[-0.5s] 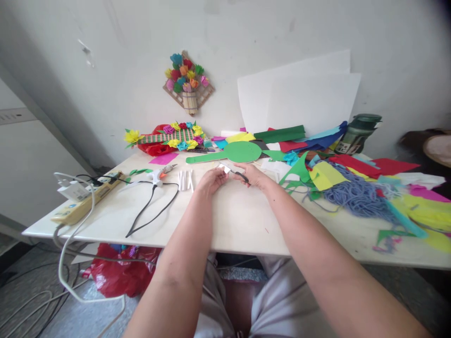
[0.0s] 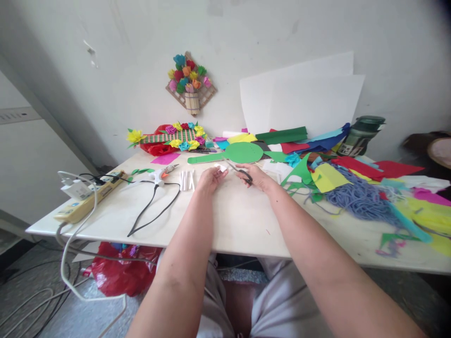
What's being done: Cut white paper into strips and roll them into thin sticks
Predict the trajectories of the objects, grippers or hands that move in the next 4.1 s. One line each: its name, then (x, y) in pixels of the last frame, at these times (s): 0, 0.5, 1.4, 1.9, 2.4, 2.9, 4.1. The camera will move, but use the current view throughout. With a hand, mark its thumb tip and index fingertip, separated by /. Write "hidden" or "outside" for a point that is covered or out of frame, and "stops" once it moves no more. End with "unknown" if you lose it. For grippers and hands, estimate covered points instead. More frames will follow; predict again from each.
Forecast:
black-handled scissors: (240, 172) (247, 167) (257, 176) stops
small white paper piece: (223, 168) (218, 160) (238, 172) (240, 173) (307, 151) (307, 156) hidden
left hand: (220, 168)/(218, 166) (222, 166)/(219, 163) (239, 177)/(238, 173) (241, 175)/(239, 173) (217, 159)/(217, 166) (204, 163)/(210, 163) (213, 168)/(212, 161)
right hand: (234, 174)/(234, 166) (245, 172)/(249, 171) (241, 168)/(244, 171) (243, 172)/(246, 172) (297, 149)/(291, 150) (298, 150)/(291, 153) (237, 171)/(229, 165)

